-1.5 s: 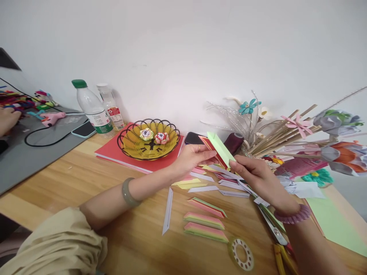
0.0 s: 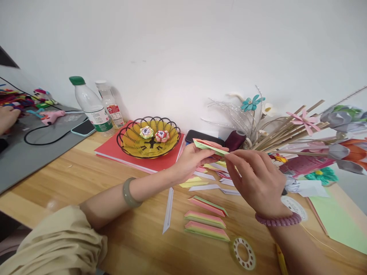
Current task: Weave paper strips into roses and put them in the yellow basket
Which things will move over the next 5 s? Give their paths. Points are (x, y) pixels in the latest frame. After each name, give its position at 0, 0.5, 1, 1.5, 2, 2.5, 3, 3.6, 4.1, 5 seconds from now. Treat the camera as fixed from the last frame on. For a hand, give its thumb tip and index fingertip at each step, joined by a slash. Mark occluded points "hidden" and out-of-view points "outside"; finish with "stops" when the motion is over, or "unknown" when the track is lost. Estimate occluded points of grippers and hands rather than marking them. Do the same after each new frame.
stack of folded paper strips (red, pink, yellow): (212, 145) (214, 152) (208, 148) (209, 151) (211, 152) (212, 154) (220, 155) (220, 171) (218, 194) (218, 195)
green folded paper strip: (210, 148) (222, 146) (220, 151) (216, 152) (213, 150) (210, 151) hidden hidden hidden hidden
left hand: (220, 151)/(226, 149) (220, 154)/(221, 154) (223, 157)/(224, 152) (223, 155)/(223, 155) (225, 159)/(223, 151) (223, 154)/(225, 151) (218, 149)/(223, 153) (220, 173)/(224, 171) (210, 195)/(218, 198) (210, 194)/(212, 198)
right hand: (230, 163)/(225, 158) (237, 157)/(233, 154) (235, 157)/(230, 158) (225, 164)/(224, 157) (229, 160)/(225, 159) (230, 162)/(222, 157) (226, 162)/(223, 155) (240, 181)/(227, 171) (236, 207)/(222, 194) (234, 205)/(223, 196)

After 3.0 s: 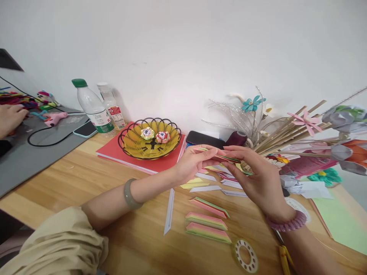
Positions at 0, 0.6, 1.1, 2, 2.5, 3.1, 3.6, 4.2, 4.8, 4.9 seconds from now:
stack of folded paper strips (red, pink, yellow): (220, 157) (221, 173) (221, 196) (221, 196) (218, 196) (220, 196) (216, 195) (220, 195) stops
stack of folded paper strips (pink, red, green): (209, 207) (209, 207) (209, 207) (209, 207) (209, 207) (210, 210) (208, 199) (207, 199) (209, 197) (210, 199)
left hand: (219, 150)/(224, 154) (221, 174)/(224, 173) (211, 197)/(220, 199) (211, 195)/(213, 199) (199, 202)/(200, 202) (197, 201)/(197, 206) (199, 197)/(198, 195) (204, 197)/(202, 195) (208, 195)/(205, 194) (207, 197)/(205, 195)
right hand: (227, 163)/(224, 156) (241, 182)/(228, 172) (237, 208)/(223, 196) (235, 207)/(224, 197) (235, 207)/(228, 203) (234, 205)/(227, 201) (232, 206)/(227, 196) (226, 209)/(220, 208) (227, 208)/(223, 209) (227, 208)/(224, 208)

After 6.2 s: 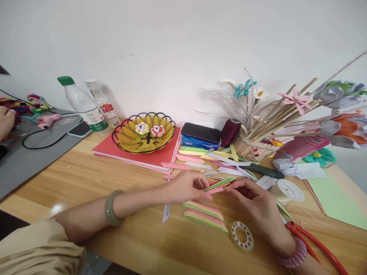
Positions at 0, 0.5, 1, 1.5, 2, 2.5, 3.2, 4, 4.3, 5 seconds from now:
stack of folded paper strips (pink, red, green): (217, 186) (208, 188) (206, 195) (205, 194) (204, 192) (204, 191) (205, 191) (207, 202) (203, 200) (197, 199)
stack of folded paper strips (pink, yellow, green): (204, 209) (204, 209) (204, 209) (204, 209) (204, 209) (204, 206) (204, 213) (207, 206) (203, 202) (197, 201)
stack of folded paper strips (pink, yellow, green): (206, 220) (206, 220) (206, 220) (206, 220) (206, 220) (206, 220) (206, 220) (206, 220) (206, 220) (209, 229)
left hand: (211, 196)/(208, 191) (200, 189)/(201, 193) (200, 196)/(202, 195) (198, 189)/(200, 195) (197, 200)/(195, 203) (190, 204)/(194, 203) (189, 202)/(189, 206) unknown
right hand: (226, 188)/(228, 189) (226, 202)/(213, 191) (218, 198)/(212, 196) (214, 201)/(209, 199) (217, 201)/(209, 195) (217, 199)/(207, 189) (218, 194)/(212, 194) (212, 203)/(208, 205) (210, 205)/(209, 210) (214, 206)/(209, 212)

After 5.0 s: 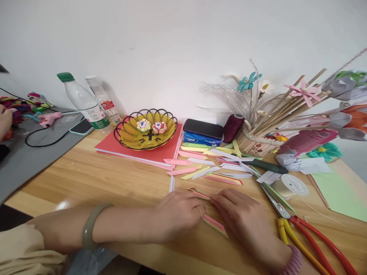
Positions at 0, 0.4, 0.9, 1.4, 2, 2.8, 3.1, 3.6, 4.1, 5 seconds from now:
stack of folded paper strips (red, pink, yellow): (223, 179) (223, 179) (223, 179) (223, 179) (223, 179) (223, 179) (223, 179) (218, 182) (212, 189) (211, 202)
stack of folded paper strips (pink, red, green): (201, 194) (201, 195) (209, 206) (211, 209) (208, 201) (207, 203) (218, 211) (218, 211) (218, 209) hidden
stack of folded paper strips (pink, yellow, green): (213, 224) (213, 229) (214, 217) (212, 213) hidden hidden hidden hidden hidden hidden
left hand: (200, 213)/(198, 215) (195, 217)/(195, 222) (202, 208)/(200, 213) (203, 208)/(207, 208) (203, 202)/(208, 193) (206, 205)/(208, 201) (207, 205)/(209, 205) (205, 202)/(205, 205) (205, 202)/(208, 202) (207, 201)/(209, 202)
right hand: (218, 201)/(213, 207) (217, 203)/(212, 205) (219, 207)/(214, 215) (217, 216)/(209, 208) (227, 211)/(210, 196) (226, 216)/(210, 203) (225, 194)/(219, 189) (232, 187)/(228, 185) (229, 200)/(219, 192) (218, 208)/(213, 199)

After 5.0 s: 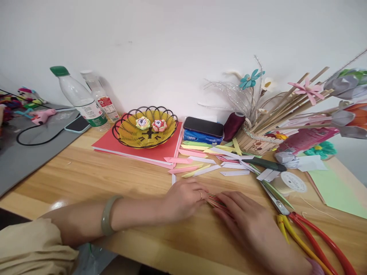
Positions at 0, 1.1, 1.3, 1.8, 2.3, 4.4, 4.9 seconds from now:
stack of folded paper strips (red, pink, yellow): (214, 200) (211, 195) (211, 195) (214, 186) (223, 187) (221, 185) (225, 191)
left hand: (209, 199)/(211, 200) (206, 197)/(213, 192) (208, 196)/(213, 196) (208, 188)/(216, 171) (243, 189)/(243, 201) (234, 188)/(228, 188) (238, 204)/(231, 187)
right hand: (220, 206)/(214, 197) (228, 206)/(212, 189) (228, 206)/(211, 188) (233, 195)/(219, 183) (222, 191)/(209, 183) unknown

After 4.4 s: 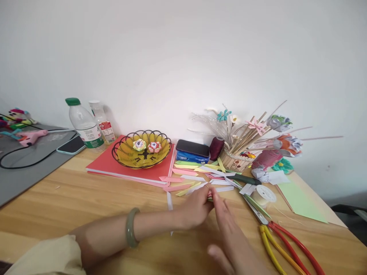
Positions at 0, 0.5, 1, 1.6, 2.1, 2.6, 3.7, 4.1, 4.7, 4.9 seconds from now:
stack of folded paper strips (red, pink, yellow): (210, 196) (211, 197) (213, 201) (217, 209) (213, 234) (216, 222) (194, 208) (190, 206) (195, 205) (196, 205)
left hand: (221, 200)/(216, 200) (224, 212)/(217, 198) (231, 213)/(221, 202) (225, 245)/(231, 219) outside/(218, 247) (212, 247)/(221, 235) (194, 210)/(194, 207) (192, 212)/(196, 204) (189, 208)/(194, 203) (191, 213)/(195, 204)

